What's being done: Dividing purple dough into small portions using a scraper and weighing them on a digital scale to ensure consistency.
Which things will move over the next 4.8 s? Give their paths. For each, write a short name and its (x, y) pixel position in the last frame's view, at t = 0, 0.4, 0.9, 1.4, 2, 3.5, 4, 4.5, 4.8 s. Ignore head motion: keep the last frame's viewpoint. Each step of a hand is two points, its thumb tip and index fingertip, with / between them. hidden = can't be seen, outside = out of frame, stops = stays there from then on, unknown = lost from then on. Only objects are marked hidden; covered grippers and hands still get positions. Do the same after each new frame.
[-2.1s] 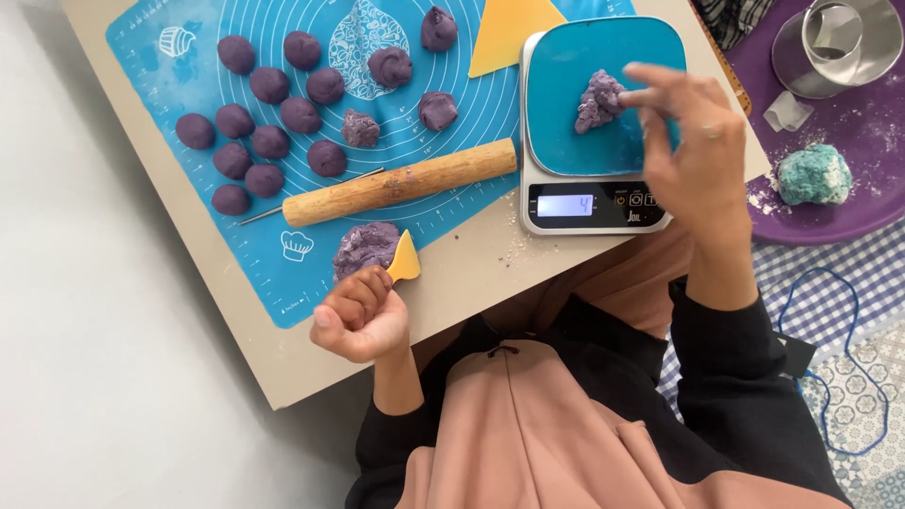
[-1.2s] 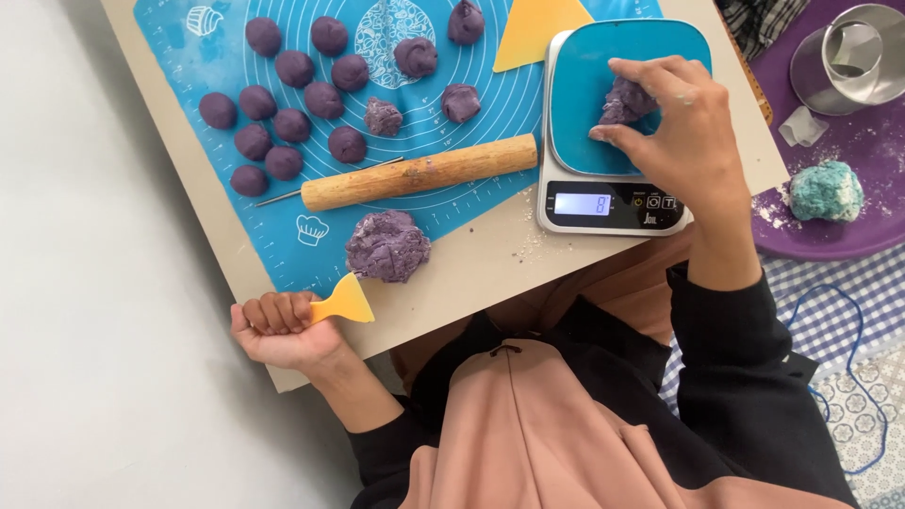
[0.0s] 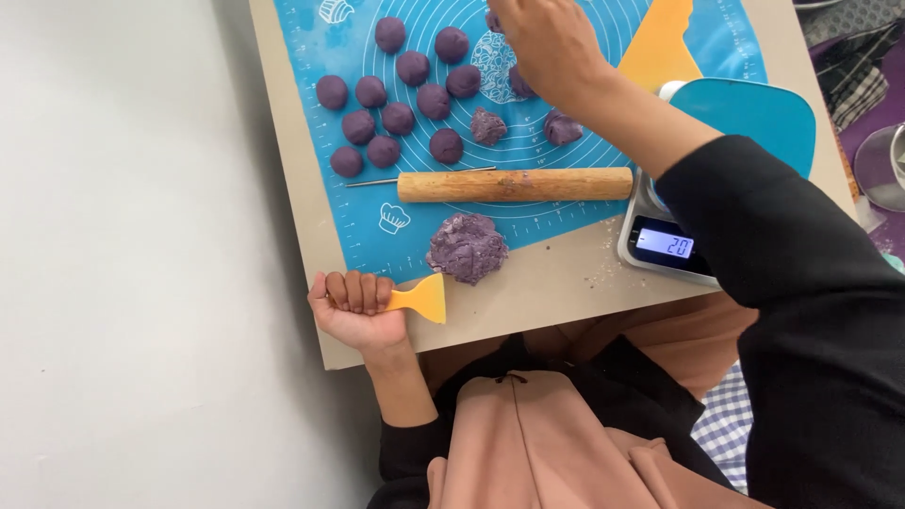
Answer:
small yellow scraper: (413, 298) (414, 300) (402, 298) (425, 278) (435, 273) (428, 274) (436, 277) (458, 266) (480, 257)
left hand: (326, 277)/(346, 312) (327, 279)/(346, 312) (282, 320)/(321, 344) (321, 298)/(358, 323) (342, 278)/(371, 305) (418, 282)/(418, 296) (428, 292)/(421, 281) (446, 281)/(446, 269) (467, 276)/(474, 263)
right hand: (521, 23)/(496, 12) (542, 139)/(543, 133) (461, 292)/(457, 238) (473, 268)/(464, 255) (458, 282)/(475, 250) (466, 272)/(476, 231) (475, 263)/(487, 217) (488, 266)/(490, 221) (493, 253)/(496, 218)

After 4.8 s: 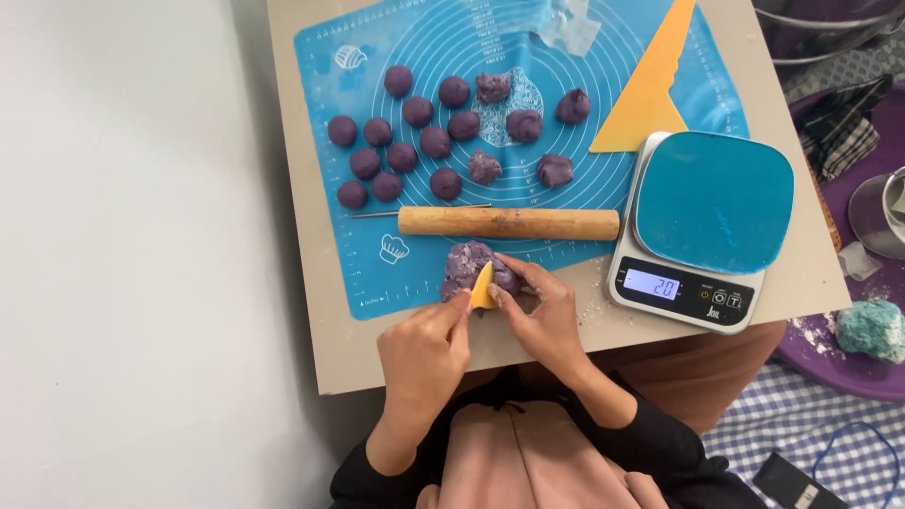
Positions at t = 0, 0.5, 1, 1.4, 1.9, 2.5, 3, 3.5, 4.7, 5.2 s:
purple dough portion: hidden hidden hidden hidden hidden hidden hidden (506, 289) (524, 290) (736, 217)
left hand: (466, 309)/(473, 296) (449, 315)/(454, 299) (462, 308)/(468, 290) (464, 288)/(470, 282) (463, 299)/(464, 286) (451, 304)/(451, 288) (462, 296)/(465, 278) (461, 292)/(464, 281) (470, 307)/(480, 296) (466, 317)/(471, 300)
right hand: (492, 287)/(496, 254) (484, 287)/(491, 257) (493, 284)/(491, 256) (489, 284)/(490, 258) (473, 294)/(493, 258) (491, 268)/(491, 255) (489, 273)/(487, 258) (489, 298)/(492, 276) (504, 305)/(516, 279) (718, 235)/(734, 192)

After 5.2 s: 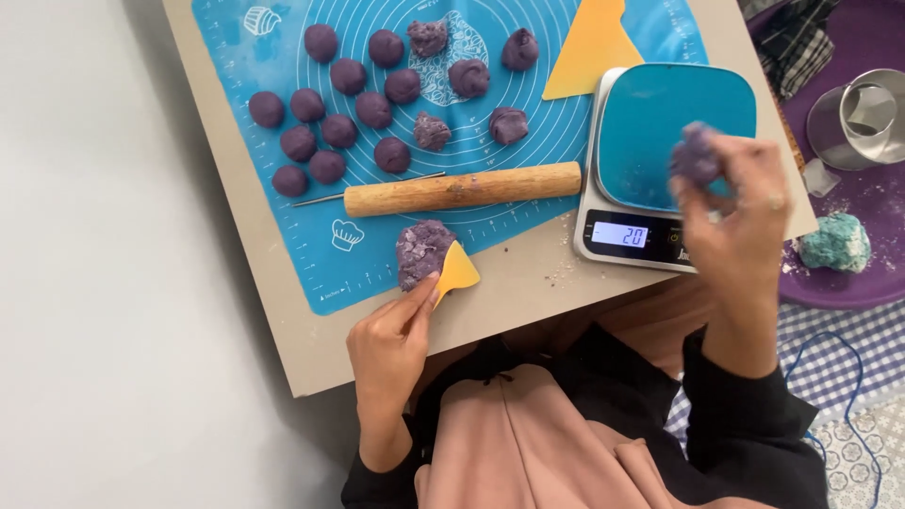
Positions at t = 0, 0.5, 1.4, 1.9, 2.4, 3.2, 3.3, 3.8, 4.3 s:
small yellow scraper: (451, 276) (384, 311) (424, 305) (449, 274) (454, 270) (444, 281) (445, 282) (433, 291) (389, 310)
purple dough portion: (696, 156) (679, 143) stops
left hand: (431, 297)/(433, 279) (381, 332)/(361, 309) (403, 330)/(406, 309) (437, 299)/(435, 285) (443, 294)/(438, 293) (430, 301)/(430, 297) (431, 303)/(430, 297) (421, 315)/(418, 303) (382, 330)/(376, 317)
right hand: (680, 176)/(692, 129) (577, 218)/(589, 188) (453, 275)/(452, 253) (462, 275)/(463, 255) (467, 275)/(488, 235) (708, 117)/(706, 109) (706, 135)/(681, 124) (727, 155)/(726, 117) (640, 182)/(723, 125)

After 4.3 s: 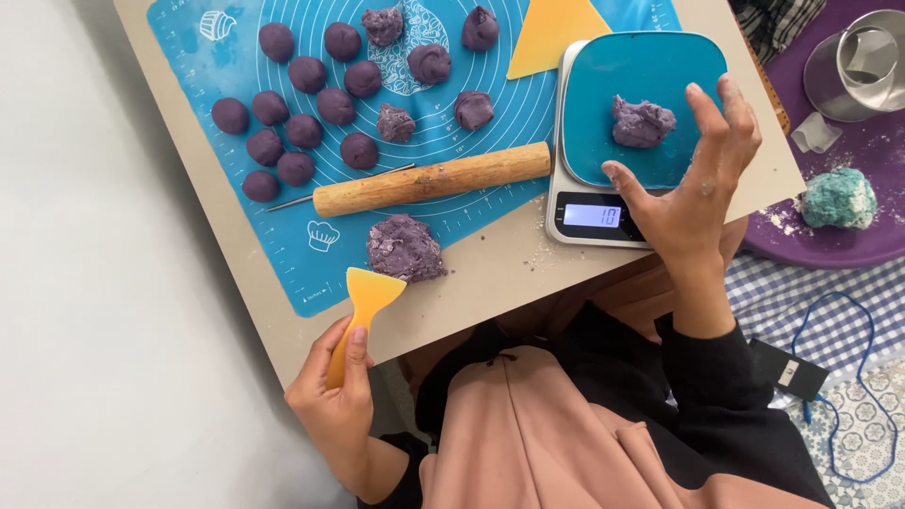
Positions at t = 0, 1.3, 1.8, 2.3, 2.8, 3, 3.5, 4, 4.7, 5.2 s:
small yellow scraper: (363, 310) (347, 319) (337, 327) (330, 343) (332, 332) (342, 327) (337, 337) (342, 335) (353, 334) (351, 332)
wooden rolling pin: (431, 180) (431, 180) (431, 180) (431, 180) (431, 180) (431, 180) (426, 186) (581, 11) (526, 12) (507, 71)
digital kitchen scale: (638, 139) (638, 139) (638, 139) (638, 139) (643, 131) (657, 123) (681, 111) stops
purple dough portion: (642, 123) hidden (367, 99) (275, 243) (283, 234) stops
left hand: (358, 331)/(352, 318) (345, 342)/(337, 328) (333, 350)/(329, 336) (323, 362)/(321, 353) (326, 355)/(325, 340) (336, 351)/(332, 337) (331, 360)/(326, 346) (336, 361)/(333, 344) (347, 359)/(343, 343) (345, 356)/(341, 341)
right hand: (608, 159)/(688, 92) outside/(593, 94) (373, 126)/(356, 71) (289, 238)/(254, 221) (573, 148)/(555, 139) (594, 158)/(576, 149) (484, 182)/(473, 150) (571, 27)/(621, 1) (515, 29)/outside (403, 167)/(393, 171)

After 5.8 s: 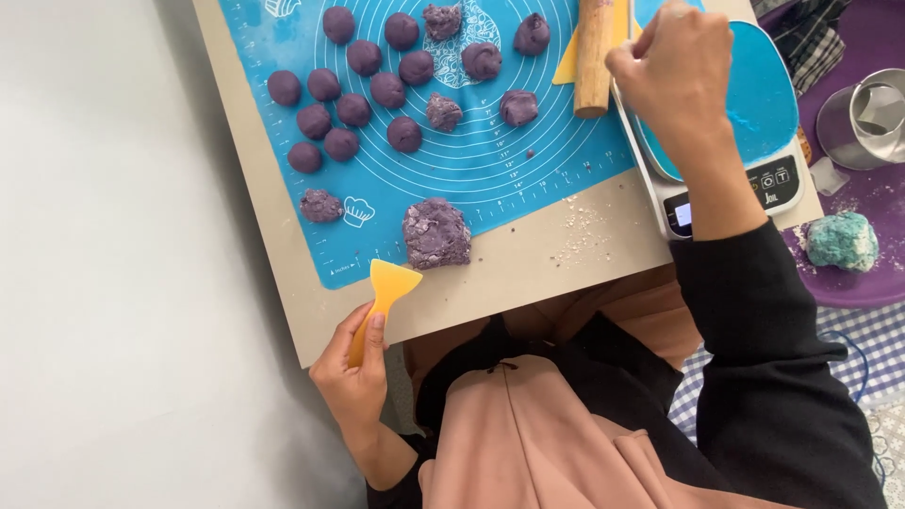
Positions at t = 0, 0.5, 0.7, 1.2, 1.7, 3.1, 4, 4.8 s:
small yellow scraper: (383, 298) (386, 301) (386, 300) (384, 302) (348, 287) (415, 272) (441, 237) (445, 224)
thin metal rod: (629, 21) (629, 31) (575, 37) (569, 64) (548, 73) stops
left hand: (378, 319)/(372, 305) (379, 322)/(373, 309) (381, 322)/(374, 306) (376, 323)/(371, 309) (349, 309)/(338, 309) (356, 290)/(388, 304) (387, 269)/(403, 279) (401, 265)/(420, 277)
right hand: (619, 45)/(638, 59) (614, 54)/(635, 72) (558, 69)/(583, 59) (556, 147)/(580, 160) (470, 263)/(459, 202) (449, 257)/(454, 234) (457, 259)/(466, 226) (452, 258)/(464, 224)

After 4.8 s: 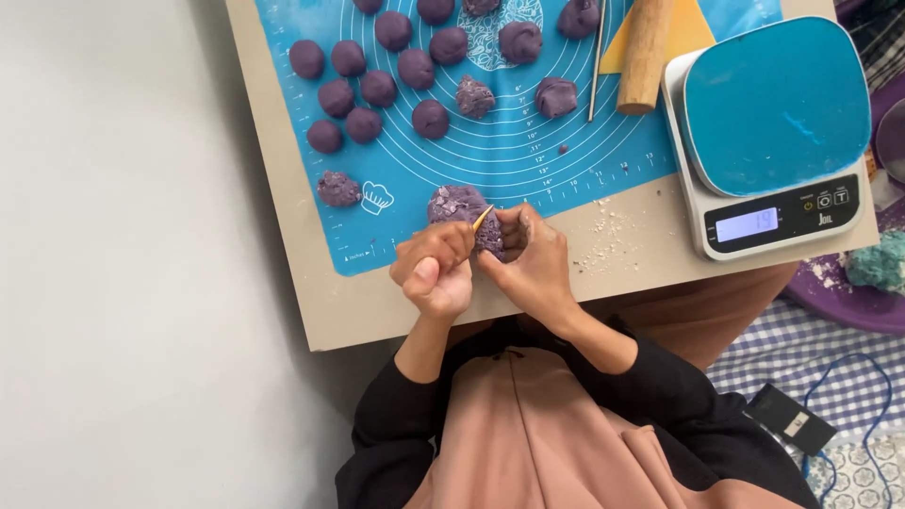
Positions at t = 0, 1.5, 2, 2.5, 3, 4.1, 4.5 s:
small yellow scraper: (478, 223) (462, 249) (464, 251) (459, 254) (403, 313) (415, 313) (419, 304)
large purple dough lump: (457, 209) (457, 209) (457, 209) (457, 209) (457, 209) (461, 227) (458, 232)
purple dough portion: (489, 235) (812, 131) (812, 129) (612, 128) (393, 164) stops
left hand: (429, 265)/(447, 276) (376, 237)/(393, 261) (377, 236)/(395, 262) (377, 245)/(393, 270) (311, 331)/(334, 350) (318, 333)/(339, 352) (320, 322)/(341, 343)
right hand: (480, 255)/(495, 220) (889, 128)/(892, 87) (793, 139)/(834, 96) (603, 146)/(605, 101) (388, 173)/(383, 151) (467, 228)/(476, 182) (463, 245)/(465, 197)

